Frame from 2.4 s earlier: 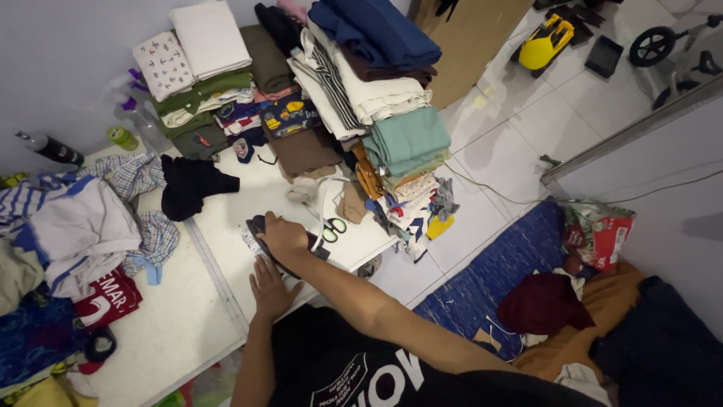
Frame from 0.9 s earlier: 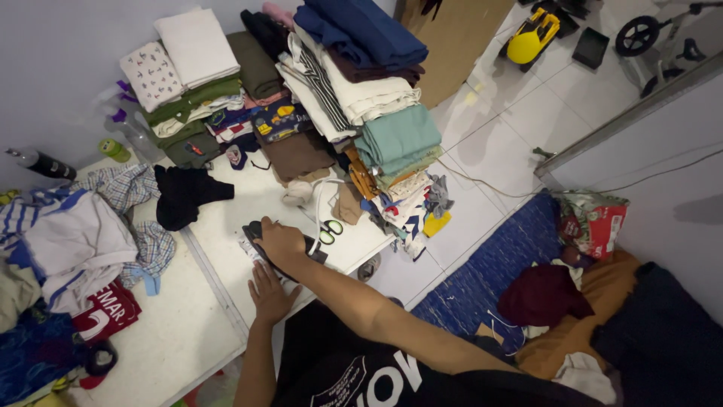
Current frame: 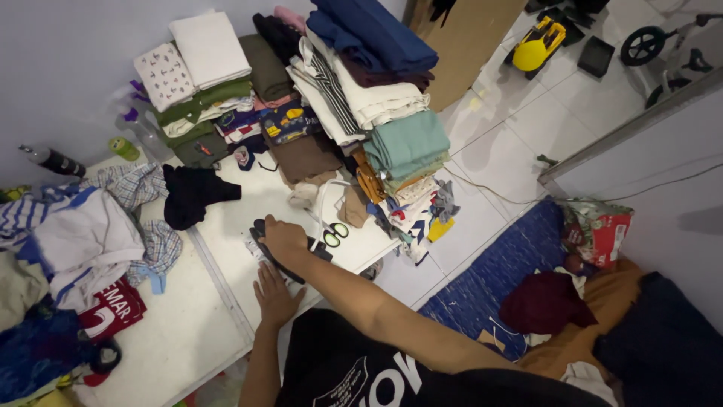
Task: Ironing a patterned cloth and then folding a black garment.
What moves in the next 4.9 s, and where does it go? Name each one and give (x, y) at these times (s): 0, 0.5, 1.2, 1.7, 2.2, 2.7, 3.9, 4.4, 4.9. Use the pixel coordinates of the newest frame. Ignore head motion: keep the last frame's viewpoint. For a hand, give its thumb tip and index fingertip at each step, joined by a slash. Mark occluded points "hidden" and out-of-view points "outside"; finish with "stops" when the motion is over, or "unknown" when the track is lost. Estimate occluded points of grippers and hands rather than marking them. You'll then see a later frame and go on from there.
left hand: (308, 286)/(268, 260) (310, 285)/(270, 260) (311, 284)/(271, 258) (311, 283)/(272, 257) (311, 284)/(272, 257) (310, 285)/(271, 258) (300, 289)/(268, 262) (301, 301)/(278, 269) (302, 302)/(281, 270)
right hand: (259, 240)/(272, 226) (254, 234)/(269, 219) (255, 229)/(269, 213) (256, 227)/(269, 212) (258, 232)/(270, 216) (271, 250)/(279, 224) (261, 264)/(271, 246) (254, 242)/(267, 227) (258, 249)/(272, 230)

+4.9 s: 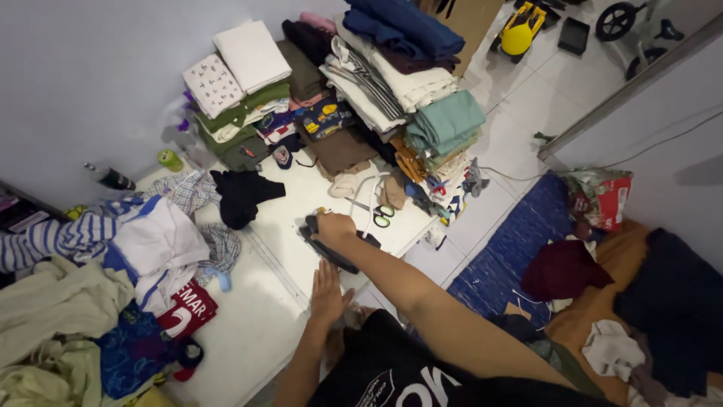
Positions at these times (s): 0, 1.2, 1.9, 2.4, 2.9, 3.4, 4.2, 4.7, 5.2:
black clothes iron: (336, 242) (336, 237) (364, 249) (408, 216) (405, 215) (402, 208) (409, 218) (439, 204) (439, 204)
left hand: (355, 289)/(332, 261) (353, 291)/(330, 260) (353, 290)/(332, 261) (353, 290)/(333, 261) (355, 289)/(334, 261) (354, 289)/(333, 261) (352, 288)/(331, 260) (339, 280)/(326, 261) (297, 302)/(268, 293)
right hand: (313, 241)/(322, 223) (316, 229)/(330, 214) (354, 237)/(363, 222) (414, 222)/(418, 214) (412, 221)/(417, 216) (410, 211)/(416, 205) (415, 225)/(419, 223) (399, 241)/(413, 237) (355, 212)/(364, 196)

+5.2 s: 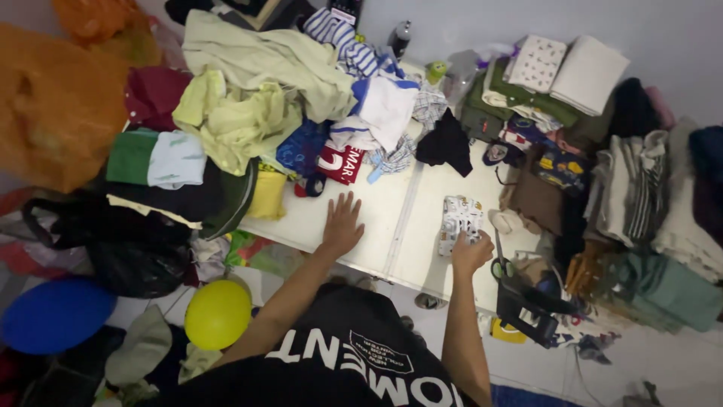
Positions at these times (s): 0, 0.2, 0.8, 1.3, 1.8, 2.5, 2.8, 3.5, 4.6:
folded white patterned cloth: (461, 224) (460, 221) (461, 218) (555, 225) outside (692, 275) (701, 279) (718, 278) (693, 265)
right hand: (463, 230)/(483, 229) (454, 224)/(478, 221) (453, 219)/(459, 218) (567, 236)/(562, 232) outside (693, 289)/outside (709, 296)/outside (678, 247)/(717, 257) (377, 228)/(407, 201)

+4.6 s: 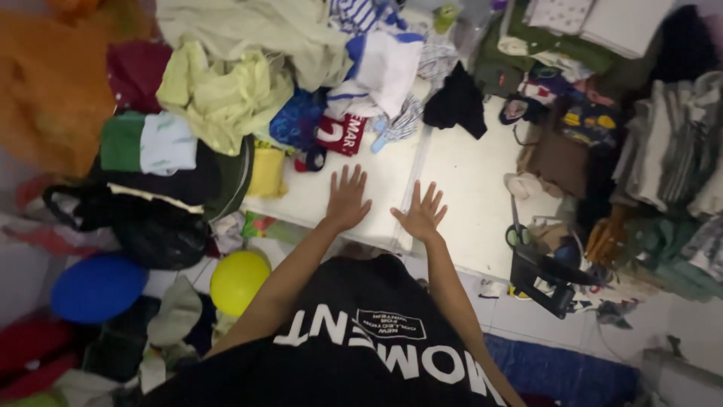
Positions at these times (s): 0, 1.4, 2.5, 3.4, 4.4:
small black garment: (456, 103) (456, 103) (474, 105) (428, 155) (433, 193)
plaid shirt: (416, 99) (394, 123) (385, 135) (410, 126) (410, 126)
left hand: (371, 202)/(363, 171) (354, 134)/(349, 119) (361, 177)/(363, 140) (382, 153)/(392, 140) (429, 190)/(441, 167)
right hand: (388, 211)/(418, 181) (400, 202)/(422, 170) (522, 95)/(531, 77) (489, 157)/(504, 131) (461, 203)/(460, 189)

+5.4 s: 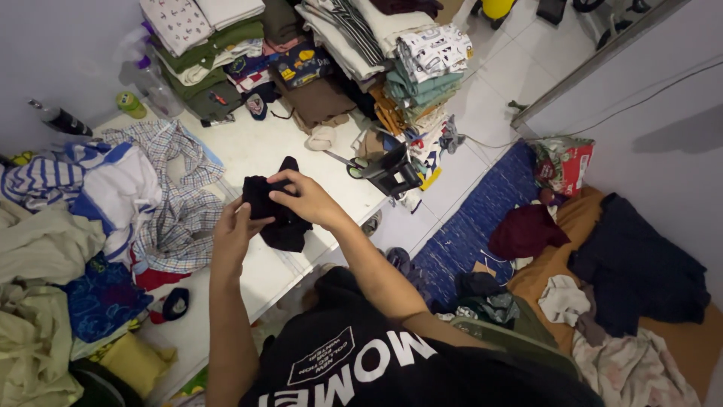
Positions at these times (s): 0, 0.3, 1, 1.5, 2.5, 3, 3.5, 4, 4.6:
left hand: (246, 204)/(248, 195) (246, 204)/(247, 195) (247, 203)/(249, 194) (245, 204)/(248, 195) (254, 204)/(256, 199) (262, 207)/(263, 206) (260, 206)/(268, 217) (248, 211)/(260, 219) (223, 205)/(235, 197)
right hand: (273, 196)/(268, 183) (273, 195)/(270, 182) (274, 195)/(270, 182) (274, 195)/(270, 181) (276, 192)/(274, 184) (282, 175)/(275, 194) (280, 183)/(280, 193) (298, 168)/(288, 165) (289, 195)/(286, 168)

